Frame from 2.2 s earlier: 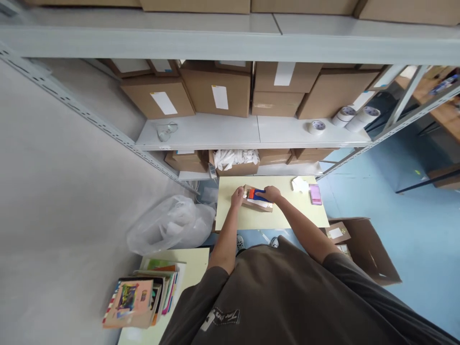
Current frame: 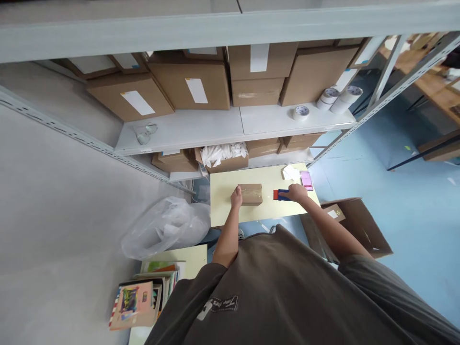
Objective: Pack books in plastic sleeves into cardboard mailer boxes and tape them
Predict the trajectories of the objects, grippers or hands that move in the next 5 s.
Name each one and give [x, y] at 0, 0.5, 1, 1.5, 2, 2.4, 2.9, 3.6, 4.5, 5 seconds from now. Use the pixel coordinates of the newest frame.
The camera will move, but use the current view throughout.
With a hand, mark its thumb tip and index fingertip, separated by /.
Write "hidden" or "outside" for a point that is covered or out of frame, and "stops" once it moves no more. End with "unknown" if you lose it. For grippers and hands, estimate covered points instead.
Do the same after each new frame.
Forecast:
small cardboard mailer box: [249, 195] [248, 195] [253, 190] [260, 184] [257, 187] stops
right hand: [277, 193]/[288, 194] [282, 195]/[285, 195] [262, 192]/[262, 186] [268, 204]/[269, 191] [293, 183]/[295, 176] [292, 177]/[292, 179] [297, 177]/[297, 177] [289, 182]/[291, 176] [290, 175]/[287, 172] [289, 172]/[289, 175]

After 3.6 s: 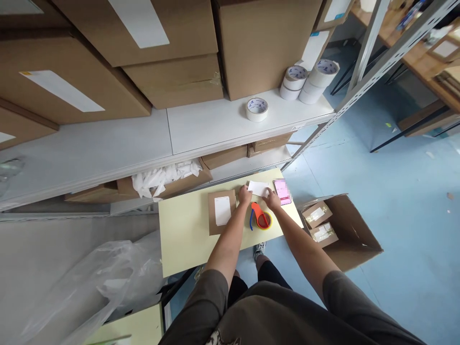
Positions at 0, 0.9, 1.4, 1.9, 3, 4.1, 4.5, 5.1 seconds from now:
folded strip of white labels: [259, 189] [248, 194] [259, 201] [258, 201] [258, 195] stops
white shipping label: hidden hidden [237, 200] [235, 202] [213, 205] [240, 222] [244, 227] [260, 252]
left hand: [251, 191]/[249, 188] [237, 195]/[236, 201] [229, 202]/[227, 205] [228, 205]/[225, 206] [200, 206]/[201, 209] [244, 229]/[239, 219] [248, 233]/[241, 224] [273, 256]/[268, 245]
right hand: [263, 197]/[266, 188] [258, 199]/[254, 193] [254, 197]/[257, 198] [253, 200]/[257, 200] [257, 194]/[260, 193] [264, 239]/[260, 235] [267, 251]/[264, 247] [273, 253]/[267, 249]

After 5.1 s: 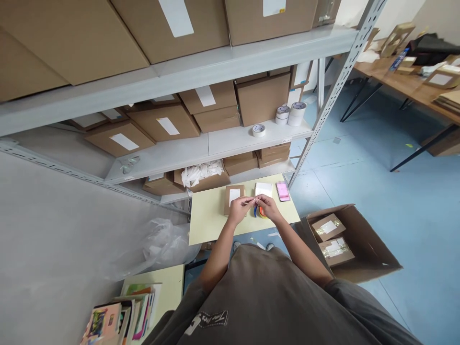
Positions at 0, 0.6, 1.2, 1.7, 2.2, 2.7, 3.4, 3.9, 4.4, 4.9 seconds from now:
white shipping label: [249, 200] [250, 199] [248, 198] [248, 199] [249, 198] [246, 197] [226, 194] [182, 197] [167, 200] [201, 197]
label backing paper: hidden hidden hidden hidden hidden hidden [242, 193] [210, 186] [188, 175] hidden
left hand: [256, 201]/[255, 199] [252, 198]/[254, 199] [251, 197]/[253, 197] [252, 197]/[254, 197] [252, 197]/[253, 198] [247, 195]/[249, 196] [220, 193]/[224, 198] [178, 197]/[184, 200] [163, 210]/[169, 211] [206, 204]/[207, 203]
right hand: [255, 199]/[255, 203] [255, 199]/[254, 203] [252, 197]/[252, 201] [253, 197]/[253, 200] [252, 197]/[253, 201] [251, 198]/[252, 201] [244, 194]/[250, 198] [209, 184]/[212, 185] [182, 176]/[187, 174] [204, 199]/[208, 204]

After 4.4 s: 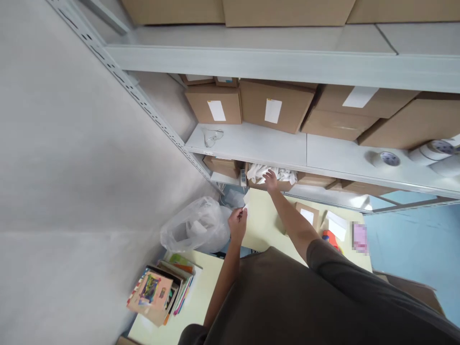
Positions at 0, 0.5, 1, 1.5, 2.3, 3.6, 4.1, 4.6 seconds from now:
small cardboard mailer box: [305, 218] [305, 218] [305, 218] [305, 218] [298, 218] [284, 205] [352, 241] [391, 300]
white shipping label: [249, 198] [285, 211] [313, 228] [309, 227] [308, 227] hidden hidden hidden
left hand: [244, 210]/[247, 211] [289, 223]/[289, 221] [306, 231]/[303, 234] [302, 231]/[300, 234] [304, 230]/[304, 226] [286, 217]/[279, 202] [376, 259]/[375, 239] outside
right hand: [263, 173]/[265, 170] [292, 219]/[290, 224] [317, 236]/[316, 240] [312, 237]/[314, 234] [310, 236]/[312, 227] unknown

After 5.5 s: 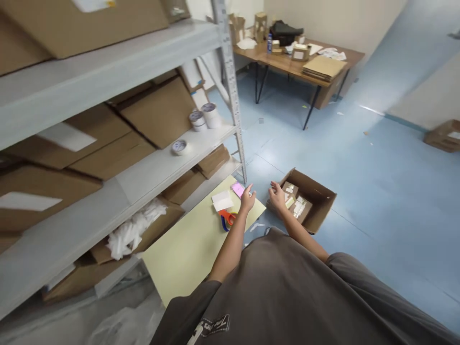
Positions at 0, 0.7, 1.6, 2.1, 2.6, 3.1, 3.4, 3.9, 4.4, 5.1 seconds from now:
orange and blue tape dispenser: [227, 219] [227, 219] [231, 221] [232, 226] [228, 230] [226, 230] [223, 231] stops
white shipping label: hidden hidden [224, 210] [221, 222] [215, 227] [209, 221] [208, 223] [203, 220] [200, 222] [199, 224]
left hand: [255, 191]/[253, 184] [174, 236]/[171, 229] [218, 252]/[214, 247] [214, 248]/[210, 242] [206, 228]/[213, 225] [209, 224]/[208, 215] [209, 229]/[211, 222] [205, 227]/[205, 224] [203, 234]/[205, 220] [204, 233]/[204, 224]
right hand: [269, 189]/[270, 182] [202, 221]/[200, 211] [231, 231]/[233, 226] [236, 233]/[236, 229] [235, 236]/[232, 231] [232, 238]/[228, 230] [230, 239]/[227, 233] [223, 238]/[227, 234] [219, 232]/[228, 231] [218, 233]/[228, 233]

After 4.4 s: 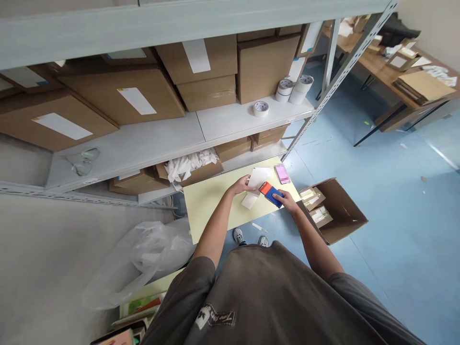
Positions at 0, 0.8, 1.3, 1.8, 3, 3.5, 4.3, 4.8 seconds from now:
orange and blue tape dispenser: [271, 194] [270, 195] [272, 193] [285, 190] [258, 198] [254, 203] [249, 199] [248, 194]
white shipping label: [257, 179] [253, 181] [251, 186] [248, 186] [238, 202] stops
left hand: [256, 190]/[256, 180] [252, 191]/[252, 183] [251, 190]/[251, 187] [252, 186]/[251, 184] [239, 185]/[240, 178] [245, 184]/[245, 184] [238, 179]/[239, 181] [236, 179]/[237, 182]
right hand: [272, 195]/[276, 198] [272, 195]/[276, 200] [275, 192]/[275, 196] [287, 190]/[289, 196] [265, 198]/[266, 200] [262, 201]/[264, 205] [257, 203]/[259, 201] [249, 206]/[252, 193]

